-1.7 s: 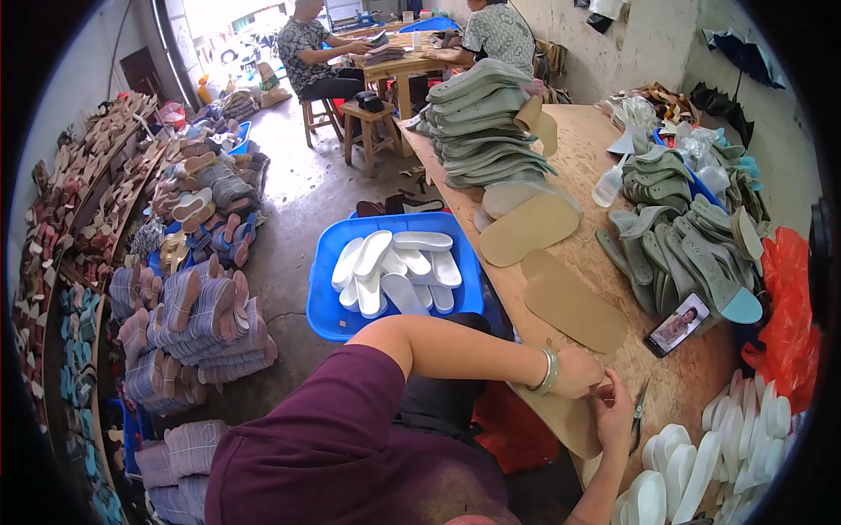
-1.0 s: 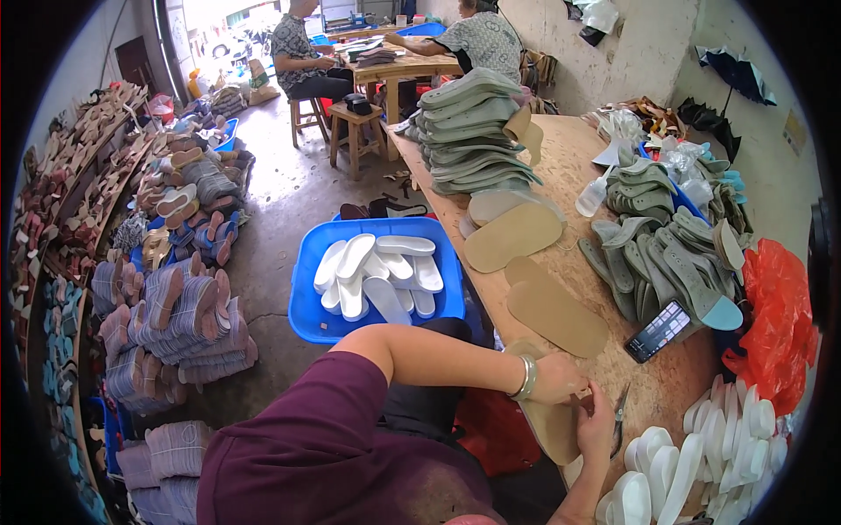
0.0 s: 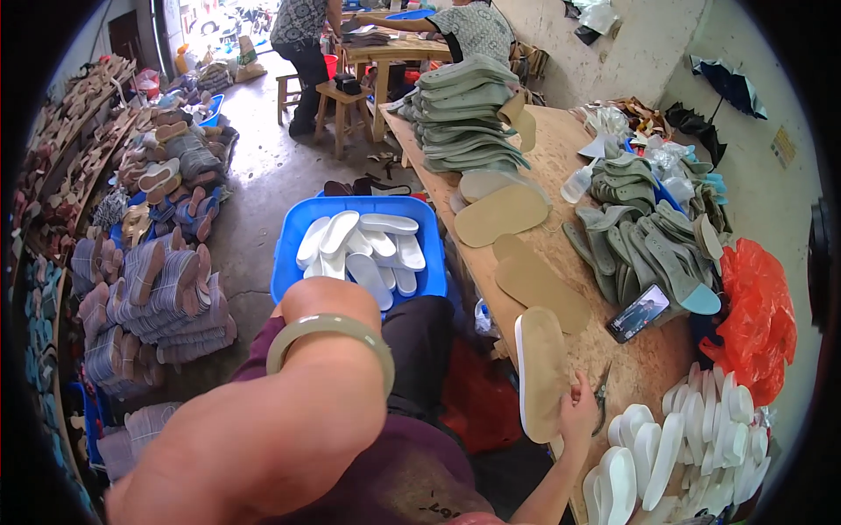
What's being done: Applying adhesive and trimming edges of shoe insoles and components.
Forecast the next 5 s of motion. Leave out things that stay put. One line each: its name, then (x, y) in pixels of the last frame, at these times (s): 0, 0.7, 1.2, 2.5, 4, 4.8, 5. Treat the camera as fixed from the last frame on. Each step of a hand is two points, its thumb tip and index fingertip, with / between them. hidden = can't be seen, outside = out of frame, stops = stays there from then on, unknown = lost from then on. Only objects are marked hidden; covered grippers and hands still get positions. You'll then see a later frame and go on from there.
right hand: (564, 397)/(577, 373) (564, 395)/(579, 370) (564, 390)/(580, 363) (567, 368)/(581, 342) (570, 387)/(585, 365) (571, 392)/(583, 368) (569, 399)/(585, 375)

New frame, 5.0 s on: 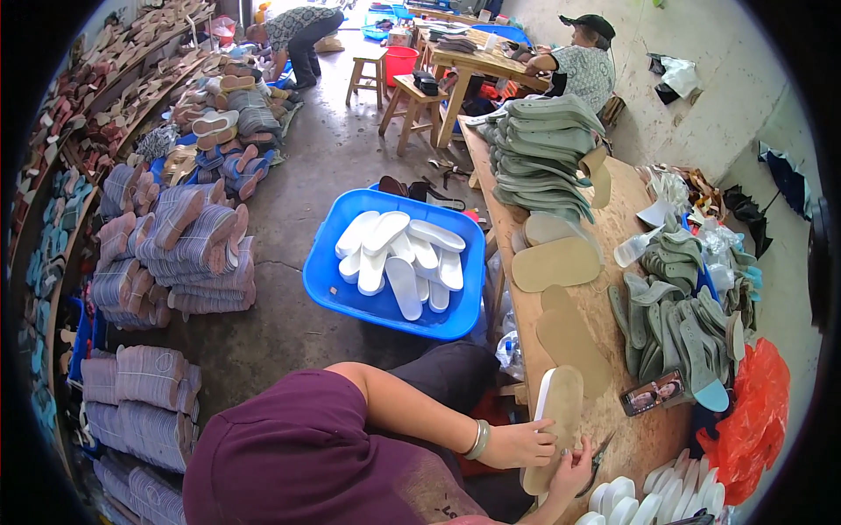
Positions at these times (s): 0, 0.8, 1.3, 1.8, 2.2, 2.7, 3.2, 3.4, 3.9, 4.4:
right hand: (565, 455)/(587, 436) (564, 470)/(585, 457) (563, 473)/(586, 459) (564, 474)/(592, 458) (568, 475)/(593, 460) (568, 474)/(590, 459) (568, 470)/(584, 456) stops

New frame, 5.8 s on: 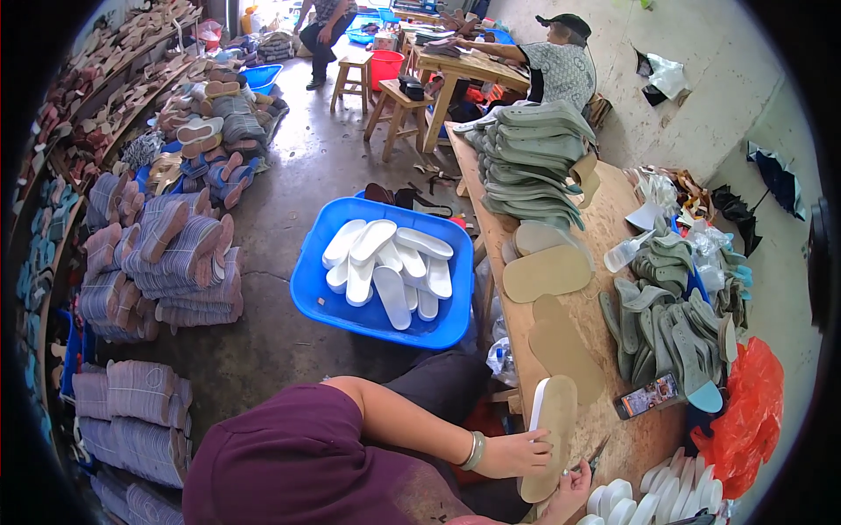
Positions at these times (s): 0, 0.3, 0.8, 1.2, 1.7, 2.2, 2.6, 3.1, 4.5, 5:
white sole with tan fabric cover: (552, 434) (552, 433) (552, 434) (551, 432) (553, 434) (551, 437) (542, 445) (542, 446) (530, 453) (527, 456)
left hand: (523, 470)/(534, 467) (522, 470)/(534, 467) (522, 471)/(536, 466) (522, 470)/(536, 465) (525, 472)/(536, 468) (525, 487)/(534, 466) (557, 430)/(583, 405) (559, 422)/(589, 374) (567, 412)/(574, 388) (562, 414)/(563, 401)
right hand: (564, 470)/(581, 460) (563, 471)/(579, 460) (564, 471)/(581, 457) (568, 467)/(580, 456) (559, 468)/(579, 456) (548, 471)/(574, 459) (560, 438)/(591, 415) (560, 422)/(587, 399) (556, 436)/(586, 416) (567, 416)/(586, 402)

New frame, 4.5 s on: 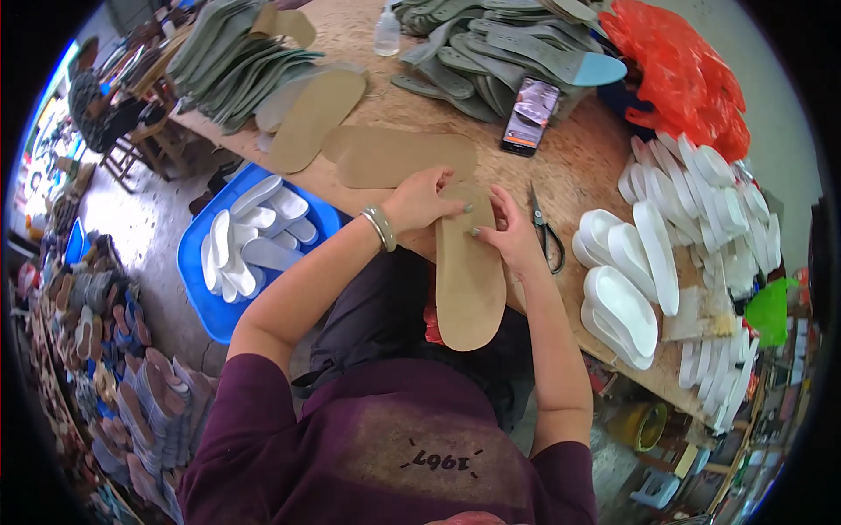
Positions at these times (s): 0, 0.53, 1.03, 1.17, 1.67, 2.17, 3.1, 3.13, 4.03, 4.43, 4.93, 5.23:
black scissors: (543, 228) (543, 228) (543, 228) (543, 228) (543, 228) (543, 228) (543, 228) (543, 228) (535, 243) (545, 229) (562, 245) (582, 254)
left hand: (460, 201)/(449, 174) (458, 207)/(450, 195) (454, 208)/(447, 197) (456, 208)/(449, 197) (456, 206)/(448, 195) (456, 206)/(449, 194) (457, 204)/(449, 194) (455, 203)/(447, 194) (472, 323)/(478, 268) unknown
right hand: (473, 231)/(488, 186) (470, 203)/(478, 175) (515, 148)/(536, 124) (508, 149)/(546, 124) (496, 144)/(557, 131) (511, 146)/(559, 134) (543, 163)/(555, 154) (538, 173)/(551, 161) (535, 255)/(550, 226) (548, 245)/(558, 207) (570, 254)/(566, 227) (573, 264)/(580, 229)

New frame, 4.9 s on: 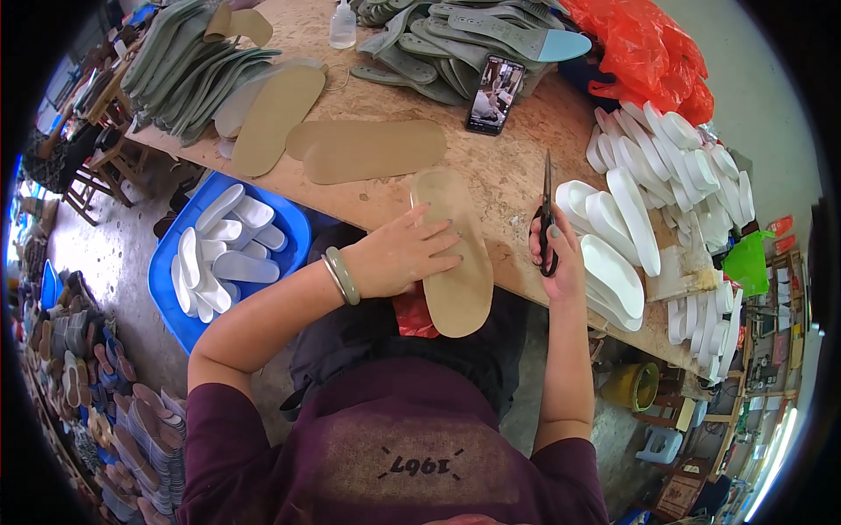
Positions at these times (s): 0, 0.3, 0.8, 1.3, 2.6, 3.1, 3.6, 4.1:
black scissors: (547, 217) (575, 225) (587, 238) (500, 225) (559, 203) (618, 252) (621, 254) (492, 231)
left hand: (414, 296)/(454, 259) (439, 288)/(465, 270) (465, 289)/(476, 259) (474, 295)/(482, 263) (483, 289)/(493, 262) (474, 219)/(468, 212) (469, 207)/(468, 206) (471, 303)/(481, 271)
right hand: (551, 226)/(542, 201) (556, 235)/(557, 201) (556, 238)/(561, 213) (507, 258)/(495, 236) (515, 215)/(517, 210) (559, 225)/(561, 216) (557, 229)/(564, 217) (477, 258)/(459, 241)

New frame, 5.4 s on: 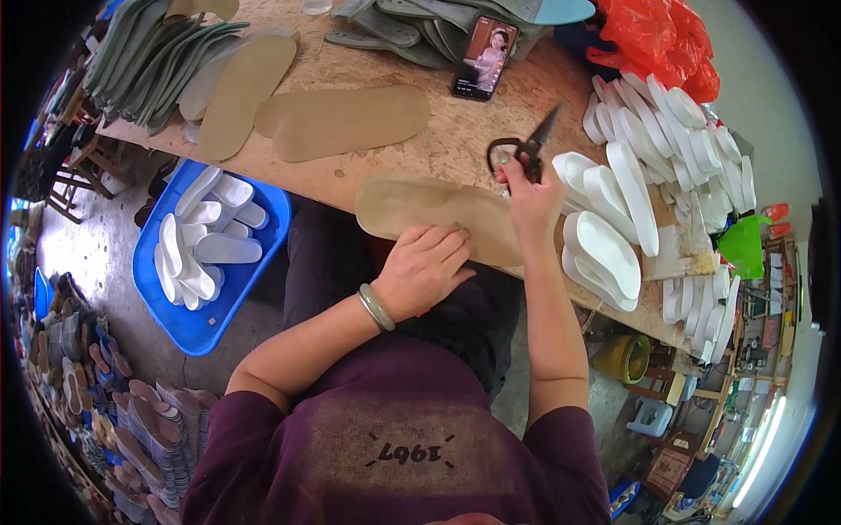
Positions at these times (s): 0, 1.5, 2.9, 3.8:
black scissors: (527, 152) (458, 199) (453, 151) (512, 191)
left hand: (466, 275)/(472, 249) (442, 257)/(458, 238) (443, 255)/(462, 233) (450, 245)/(467, 223)
right hand: (507, 157)/(508, 155) (446, 209)/(439, 189) (434, 164)/(440, 163) (488, 199)/(486, 189)

